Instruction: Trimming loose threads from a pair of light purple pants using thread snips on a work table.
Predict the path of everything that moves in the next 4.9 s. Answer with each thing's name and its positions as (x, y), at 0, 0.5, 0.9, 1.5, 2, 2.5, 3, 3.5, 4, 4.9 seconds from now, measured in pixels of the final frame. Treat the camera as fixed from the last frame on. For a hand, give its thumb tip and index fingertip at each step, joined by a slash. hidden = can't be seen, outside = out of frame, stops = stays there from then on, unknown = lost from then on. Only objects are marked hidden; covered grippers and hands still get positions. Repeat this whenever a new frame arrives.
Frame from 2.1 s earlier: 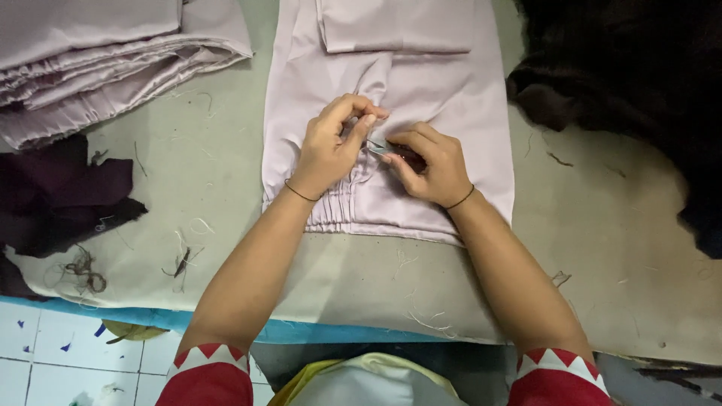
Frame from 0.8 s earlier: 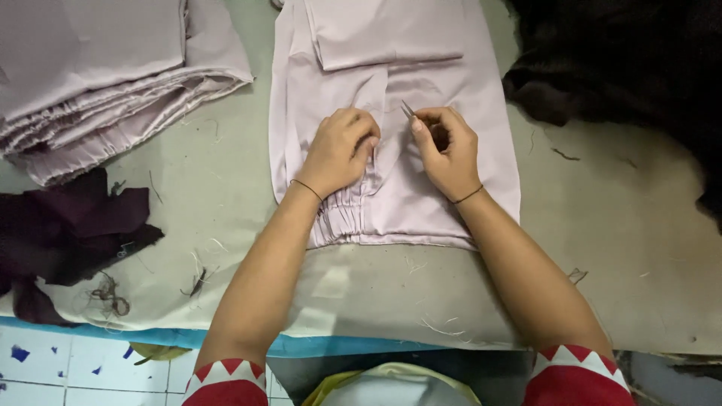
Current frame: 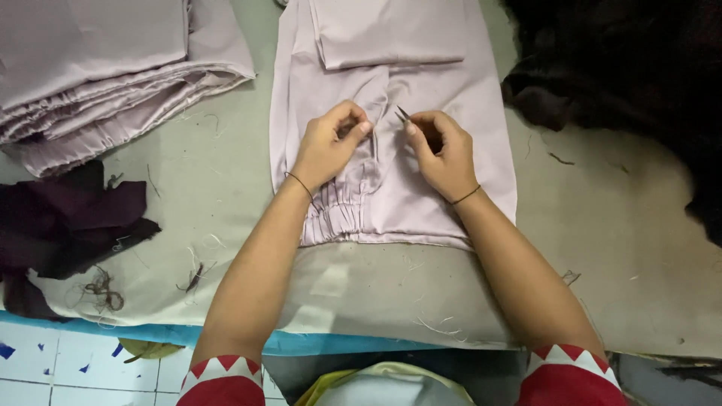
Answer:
red-handled thread snips: (414, 125) (407, 135) (399, 143) (404, 134) (438, 115) (446, 111) (454, 101) (499, 212) (519, 150) (483, 159)
left hand: (366, 126)/(366, 124) (356, 109)/(355, 114) (376, 125)/(373, 129) (375, 125)/(372, 130) (195, 95)/(157, 68) (379, 99)/(377, 89) (149, 153)/(143, 162) (305, 256)/(293, 204) (287, 144)/(284, 152) (361, 196)/(355, 186)
right hand: (410, 125)/(411, 119) (394, 138)/(404, 124) (389, 144)/(395, 126) (397, 135)/(401, 124) (429, 112)/(434, 102) (438, 108)/(440, 101) (453, 97)/(451, 90) (473, 239)/(480, 193) (501, 162)/(513, 166) (467, 168)/(463, 168)

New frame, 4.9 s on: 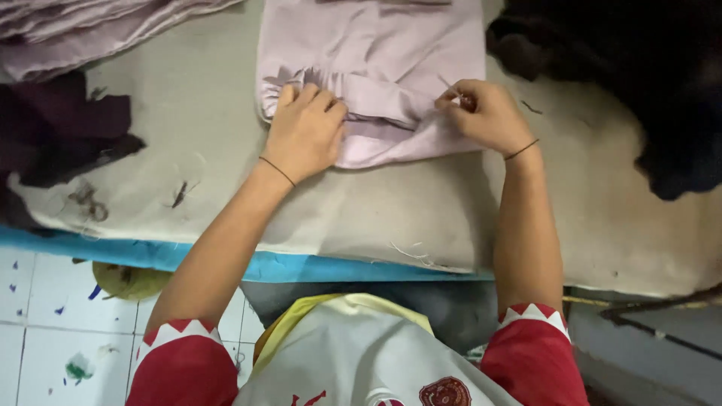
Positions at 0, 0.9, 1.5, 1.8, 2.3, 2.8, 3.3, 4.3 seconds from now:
red-handled thread snips: (460, 97) (468, 107) (455, 139) (451, 132) (439, 104) (443, 122) (431, 126) (428, 126)
left hand: (345, 126)/(340, 116) (428, 136)/(424, 137) (421, 111)/(420, 113) (406, 93)/(407, 96) (411, 104)/(411, 105) (397, 83)/(397, 87) stops
right hand: (446, 105)/(442, 106) (452, 118)/(461, 100) (444, 146)/(456, 139) (445, 137)/(454, 141) (443, 114)/(437, 102) (429, 125)/(436, 122) (416, 130)/(433, 125) (415, 124)/(431, 128)

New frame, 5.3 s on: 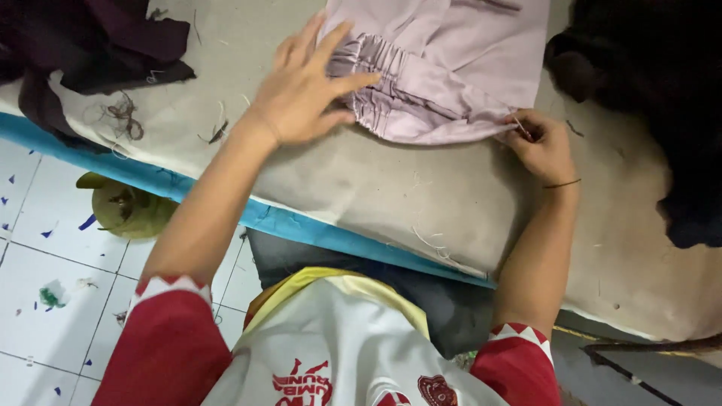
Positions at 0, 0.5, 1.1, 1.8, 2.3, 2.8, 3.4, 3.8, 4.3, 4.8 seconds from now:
light purple pants: (440, 51) (445, 46) (437, 44) (432, 52) (430, 59) (436, 48) (440, 41) (440, 41) (444, 24) (448, 9)
red-handled thread snips: (523, 130) (529, 112) (538, 119) (561, 120) (532, 136) (518, 152) (519, 154) (525, 152) (532, 149) (533, 141)
left hand: (355, 117)/(369, 83) (355, 34)/(348, 27) (325, 7)/(343, 32) (309, 11)/(332, 43) (336, 33)/(345, 50) (361, 136)/(365, 95) (557, 324)/(615, 246) (481, 23)/(496, 15) unknown
right hand: (499, 132)/(503, 124) (513, 109)/(524, 119) (524, 113)/(523, 119) (537, 119)/(531, 125) (505, 146)/(507, 139) (500, 173)/(501, 160) (496, 168)/(503, 163) (504, 161)/(500, 155) (507, 156)/(499, 147) (511, 148)/(502, 147)

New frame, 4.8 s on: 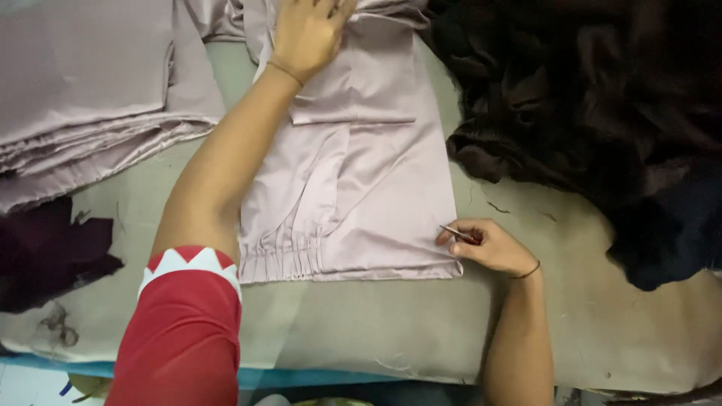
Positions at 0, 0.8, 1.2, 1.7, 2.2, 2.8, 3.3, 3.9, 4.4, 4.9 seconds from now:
light purple pants: (347, 141) (341, 169) (337, 182) (334, 185) (339, 169) (341, 170) (342, 182) stops
red-handled thread snips: (463, 235) (423, 223) (434, 234) (440, 207) (437, 187) (433, 186) (428, 189) (424, 192) (391, 216) (389, 214)
left hand: (344, 23)/(349, 17) (302, 230)/(307, 211) (293, 255)/(291, 242) (292, 216)/(298, 216) (296, 186)/(304, 176) (368, 222)/(367, 214) (364, 227)/(375, 214) (363, 209)/(363, 211) stops
right hand: (443, 248)/(438, 242) (412, 232)/(413, 203) (416, 250)/(409, 240) (424, 221)/(423, 224) (423, 205)/(423, 205) (426, 196)/(425, 194) (420, 196)/(423, 201) (408, 194)/(411, 195) (380, 222)/(400, 226) (377, 219)/(392, 224)

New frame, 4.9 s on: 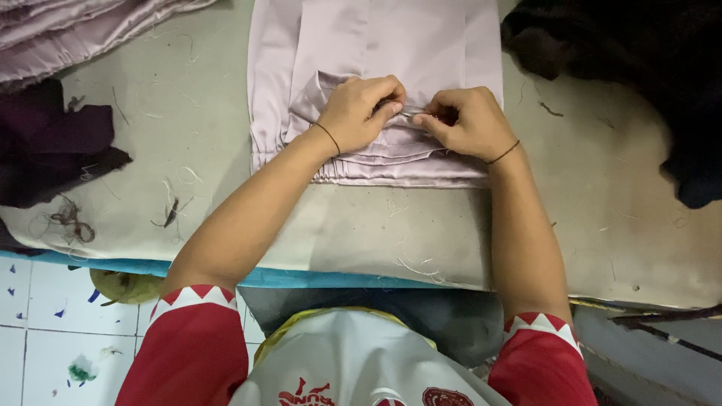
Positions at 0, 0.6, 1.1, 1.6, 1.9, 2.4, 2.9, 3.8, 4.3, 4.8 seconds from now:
red-handled thread snips: (429, 113) (427, 114) (430, 107) (442, 110) (450, 115) (438, 128) (425, 131) (419, 135) (465, 119) (471, 119)
left hand: (398, 103)/(399, 105) (396, 102)/(398, 104) outside (331, 52)/(337, 55) (369, 123)/(362, 129) (388, 156)/(387, 140) (384, 149)/(381, 145) (383, 129)/(389, 121) (349, 58)/(341, 77) (426, 136)/(429, 126)
right hand: (415, 119)/(431, 126) (415, 121)/(433, 129) (423, 114)/(434, 120) (419, 127)/(426, 102) (427, 126)/(468, 136) (432, 130)/(427, 127) (422, 143)/(424, 128) (416, 142)/(418, 135) (455, 124)/(462, 126) (458, 114)/(461, 126)

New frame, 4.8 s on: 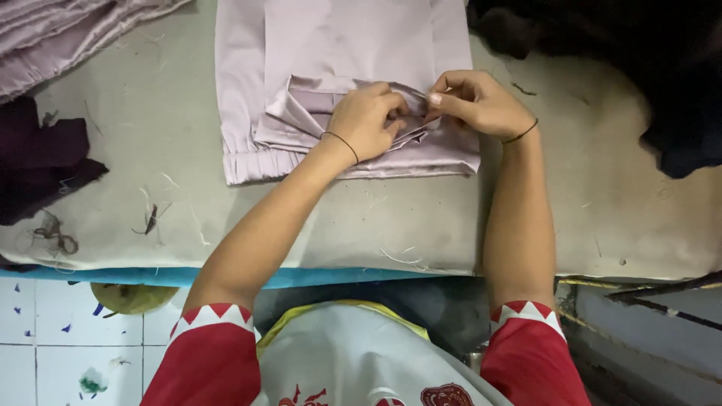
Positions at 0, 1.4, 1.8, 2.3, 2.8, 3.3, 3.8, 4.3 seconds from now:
red-handled thread snips: (440, 103) (422, 115) (421, 116) (430, 113) (434, 125) (431, 136) (471, 29) (440, 105)
left hand: (401, 124)/(404, 114) (391, 104)/(394, 105) (385, 97)/(388, 98) (252, 96)/(258, 61) (278, 133)/(279, 131) (280, 138)/(283, 139) (269, 50)/(267, 33) (300, 153)/(295, 134)
right hand: (427, 98)/(432, 111) (420, 125)/(433, 124) (417, 120)/(430, 127) (424, 118)/(430, 121) (424, 130)/(426, 133) (431, 144)/(435, 142) (460, 32)/(474, 39) (421, 148)/(455, 122)

